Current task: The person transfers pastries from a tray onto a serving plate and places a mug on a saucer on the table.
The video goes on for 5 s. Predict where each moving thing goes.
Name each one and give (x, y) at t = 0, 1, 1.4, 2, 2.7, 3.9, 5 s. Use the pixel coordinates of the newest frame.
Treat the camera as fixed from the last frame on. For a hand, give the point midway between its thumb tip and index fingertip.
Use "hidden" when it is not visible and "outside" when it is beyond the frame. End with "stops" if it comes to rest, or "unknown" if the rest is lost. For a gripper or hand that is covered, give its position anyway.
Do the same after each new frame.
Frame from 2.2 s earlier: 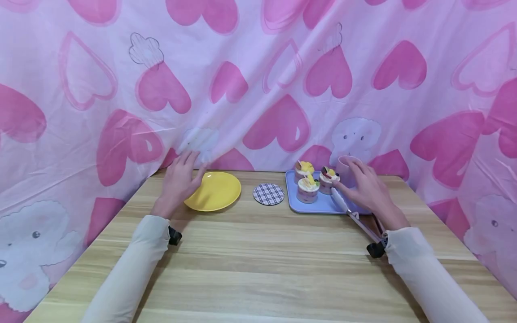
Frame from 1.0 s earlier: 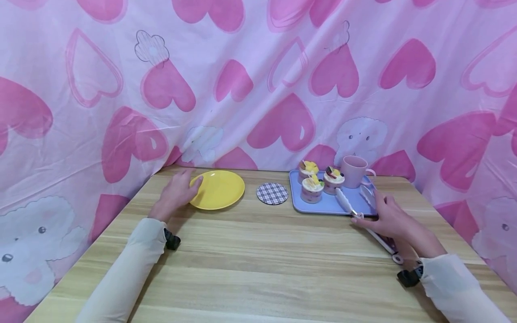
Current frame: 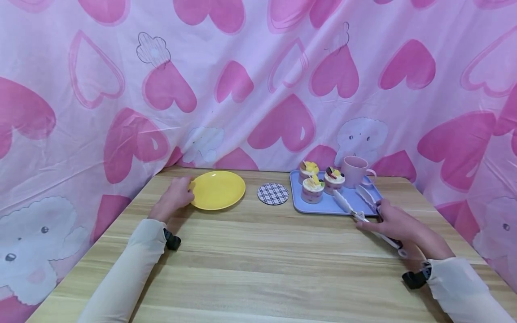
metal tongs with white tips: (370, 219) (365, 206) (364, 205) (363, 204) (362, 202) (359, 196) (356, 187)
cupcake with strawberry and chocolate topping: (334, 181) (334, 181) (334, 181) (334, 181) (334, 181) (337, 173) (329, 159)
right hand: (373, 214) (369, 205) (369, 203) (369, 206) (366, 205) (367, 199) (363, 186)

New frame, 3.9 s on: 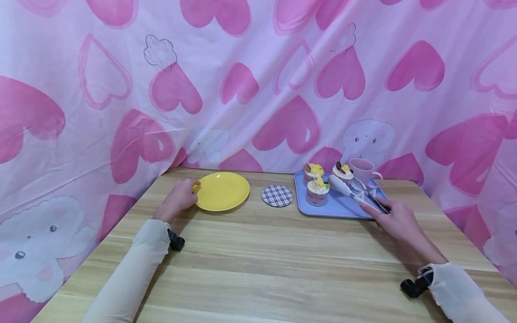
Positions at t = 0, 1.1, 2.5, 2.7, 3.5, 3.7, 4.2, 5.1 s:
metal tongs with white tips: (365, 199) (361, 190) (321, 182) (316, 182) (294, 183) (287, 183) (276, 183) (265, 189)
cupcake with strawberry and chocolate topping: (343, 175) (334, 161) (293, 157) (287, 157) (265, 159) (259, 161) (249, 164) (240, 174)
right hand: (373, 202) (368, 189) (330, 185) (323, 184) (298, 186) (292, 186) (282, 186) (268, 194)

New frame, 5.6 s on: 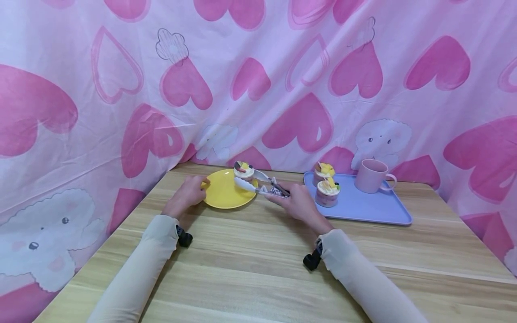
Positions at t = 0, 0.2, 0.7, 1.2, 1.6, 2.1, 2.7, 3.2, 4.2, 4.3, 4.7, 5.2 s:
metal tongs with white tips: (267, 188) (265, 187) (260, 187) (259, 187) (261, 187) (264, 189) (271, 187) (279, 184) (297, 188) (299, 189) (310, 190) (323, 193)
right hand: (270, 195) (268, 195) (263, 195) (263, 197) (265, 196) (269, 194) (275, 193) (284, 191) (299, 195) (302, 197) (313, 201) (327, 197)

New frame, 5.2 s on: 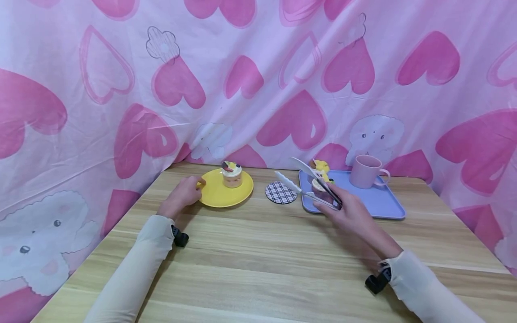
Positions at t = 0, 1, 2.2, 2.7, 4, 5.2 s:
metal tongs with white tips: (317, 190) (336, 191) (346, 193) (346, 193) (344, 192) (351, 189)
right hand: (322, 194) (339, 191) (351, 195) (351, 197) (350, 195) (362, 200)

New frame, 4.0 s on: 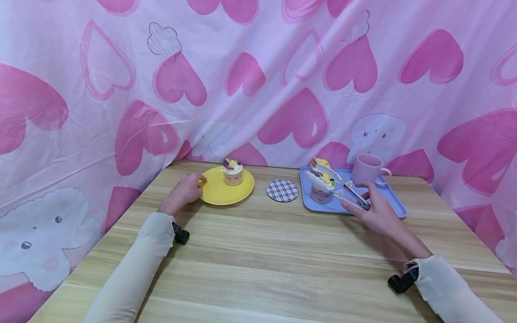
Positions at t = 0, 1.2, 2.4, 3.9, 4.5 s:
right hand: (351, 194) (363, 199) (357, 204) stops

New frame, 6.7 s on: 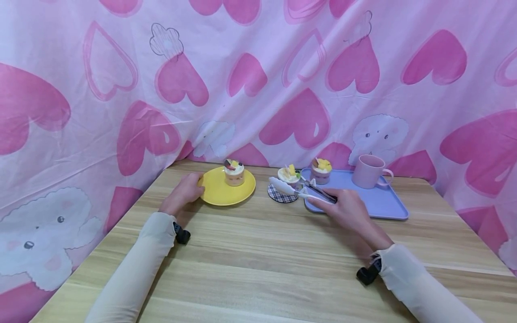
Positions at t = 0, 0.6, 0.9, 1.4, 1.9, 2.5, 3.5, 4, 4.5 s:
metal tongs with white tips: (305, 191) (291, 191) (288, 191) (282, 191) (273, 189) (266, 187) (262, 189) (255, 189) (260, 191)
cupcake with yellow fruit and green leaf: (288, 178) (275, 178) (271, 178) (266, 177) (258, 176) (251, 176) (246, 178) (240, 180) (237, 182)
right hand: (316, 195) (301, 195) (297, 195) (290, 193) (281, 193) (274, 192) (268, 196) (261, 200) (268, 200)

